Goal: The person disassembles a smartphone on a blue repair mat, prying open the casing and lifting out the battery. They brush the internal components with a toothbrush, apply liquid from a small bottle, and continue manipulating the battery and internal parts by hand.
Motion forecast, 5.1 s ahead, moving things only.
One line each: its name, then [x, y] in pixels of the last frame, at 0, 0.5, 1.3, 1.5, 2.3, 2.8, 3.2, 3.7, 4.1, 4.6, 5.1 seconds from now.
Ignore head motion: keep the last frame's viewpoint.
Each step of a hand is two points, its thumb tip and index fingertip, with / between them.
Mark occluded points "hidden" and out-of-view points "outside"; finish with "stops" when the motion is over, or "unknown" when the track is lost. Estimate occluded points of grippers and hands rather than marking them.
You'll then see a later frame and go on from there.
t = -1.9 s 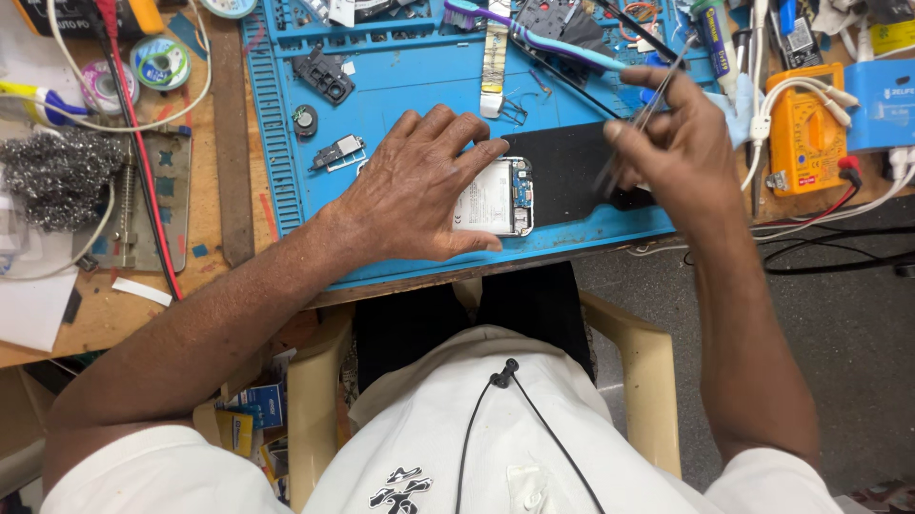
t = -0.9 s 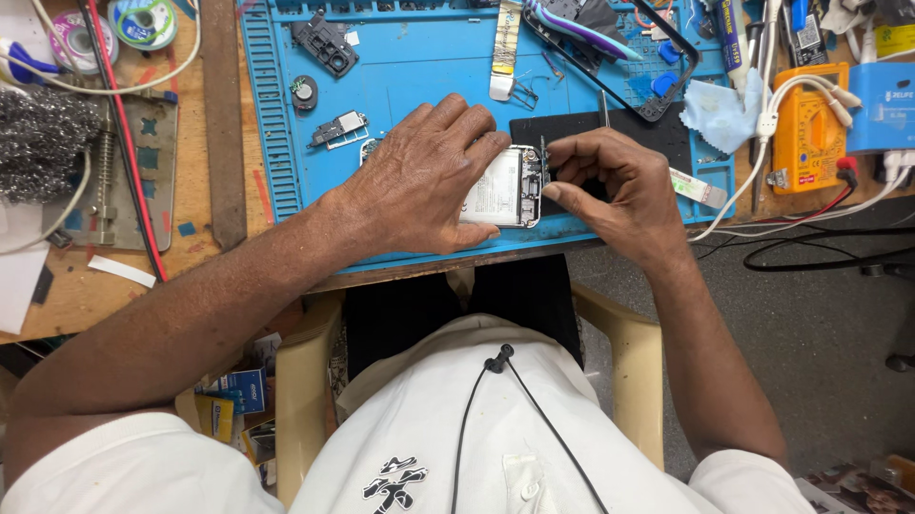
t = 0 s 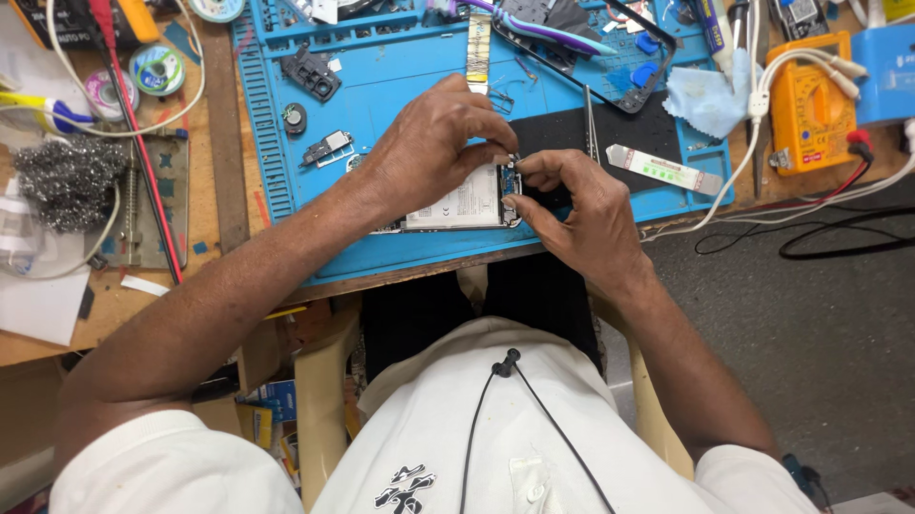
opened smartphone chassis: [440, 200] [440, 200] [440, 200] [440, 200] [437, 191] [438, 189] [435, 191] [442, 190] [456, 185] [472, 170] [453, 159]
silver-white phone battery: [455, 200] [455, 200] [455, 200] [455, 200] [455, 200] [455, 200] [455, 200] [455, 200] [478, 186] [498, 172] [460, 155]
small blue circuit board: [510, 183] [517, 179] [512, 179] [511, 180] [504, 181] [503, 178] [508, 186] [523, 182] [539, 170] [554, 150] [530, 126]
left hand: [505, 159]/[505, 151] [513, 157]/[512, 149] [507, 155]/[501, 150] [500, 157]/[499, 154] [474, 241]/[469, 163] [470, 240]/[466, 165] [473, 244]/[494, 190] [486, 241]/[512, 179] [491, 235]/[497, 137] [504, 233]/[515, 133] [508, 209]/[504, 112]
right hand: [510, 200]/[528, 165] [525, 195]/[542, 165] [539, 192]/[535, 172] [547, 199]/[529, 174] [536, 196]/[508, 169] [538, 191]/[505, 166] [563, 192]/[529, 157] [592, 179]/[573, 145] [549, 183]/[547, 139] [550, 167]/[546, 135] [527, 155]/[530, 121]

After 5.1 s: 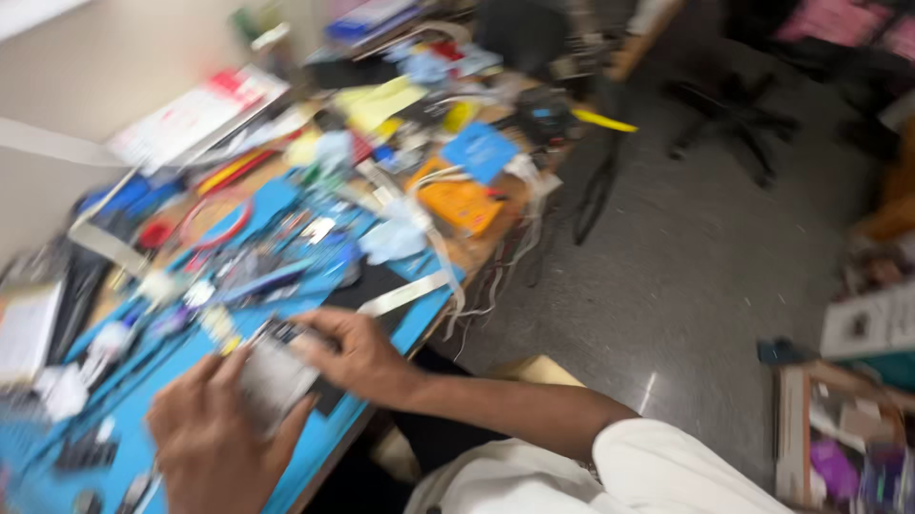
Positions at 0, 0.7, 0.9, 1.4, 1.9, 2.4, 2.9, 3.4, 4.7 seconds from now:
opened smartphone chassis: [269, 388] [244, 375] [241, 378] [245, 382] [279, 348] [253, 356] [256, 355] [260, 346] [256, 354]
silver-white phone battery: [274, 380] [231, 376] [229, 379] [240, 382] [278, 345] [252, 356] [251, 358] [254, 348] [252, 355]
small blue circuit board: [286, 334] [194, 338] [191, 342] [201, 345] [247, 306] [220, 312] [225, 310] [225, 300] [221, 309]
left hand: [310, 399]/[242, 350] [177, 354]/[162, 342] [180, 358]/[166, 341] [203, 356]/[182, 336] [241, 337]/[218, 304] [225, 332]/[211, 304] [219, 331]/[211, 302] [220, 319]/[211, 291] [229, 326]/[209, 293]
right hand: [302, 350]/[290, 327] [216, 356]/[201, 324] [214, 359]/[197, 323] [236, 359]/[214, 328] [276, 310]/[239, 286] [246, 314]/[249, 294] [245, 311]/[238, 284] [249, 296]/[230, 263] [255, 314]/[241, 293]

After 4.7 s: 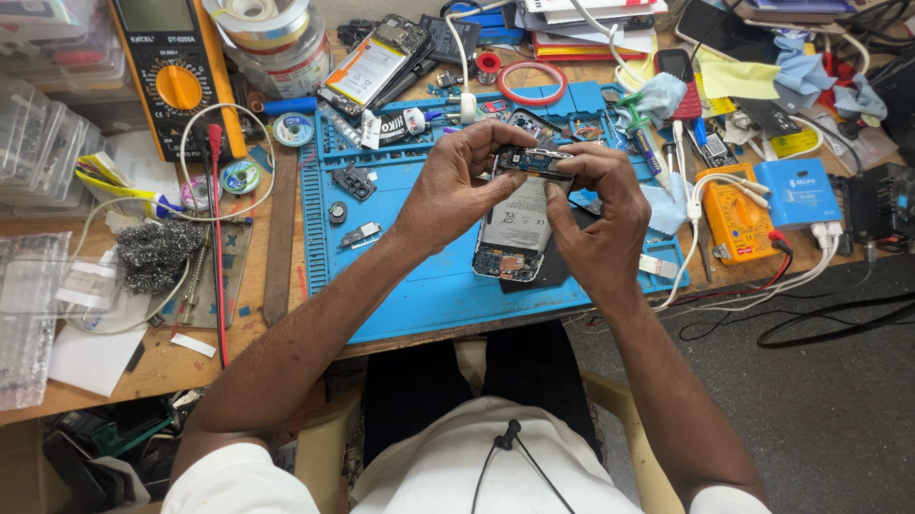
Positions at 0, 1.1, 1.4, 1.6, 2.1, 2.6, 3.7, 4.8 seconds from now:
opened smartphone chassis: [519, 216] [514, 220] [517, 219] [518, 217] [518, 216] [518, 212] [509, 216] [493, 211]
silver-white phone battery: [520, 214] [517, 217] [520, 214] [521, 214] [520, 213] [518, 206] [510, 197] [614, 213]
small blue circuit board: [535, 163] [526, 162] [531, 163] [536, 165] [540, 161] [526, 152] [503, 162] [488, 149]
left hand: [526, 180]/[536, 144] [517, 187]/[542, 148] [515, 180]/[540, 147] [516, 176]/[539, 147] [519, 159]/[531, 143] [489, 131]/[519, 137] [460, 141]/[538, 148] [441, 126]/[522, 128]
right hand: [549, 186]/[565, 162] [538, 179]/[551, 172] [553, 169]/[565, 163] [562, 171]/[571, 152] [557, 178]/[564, 141] [547, 217]/[553, 191] [485, 227]/[499, 233] [651, 190]/[649, 202]

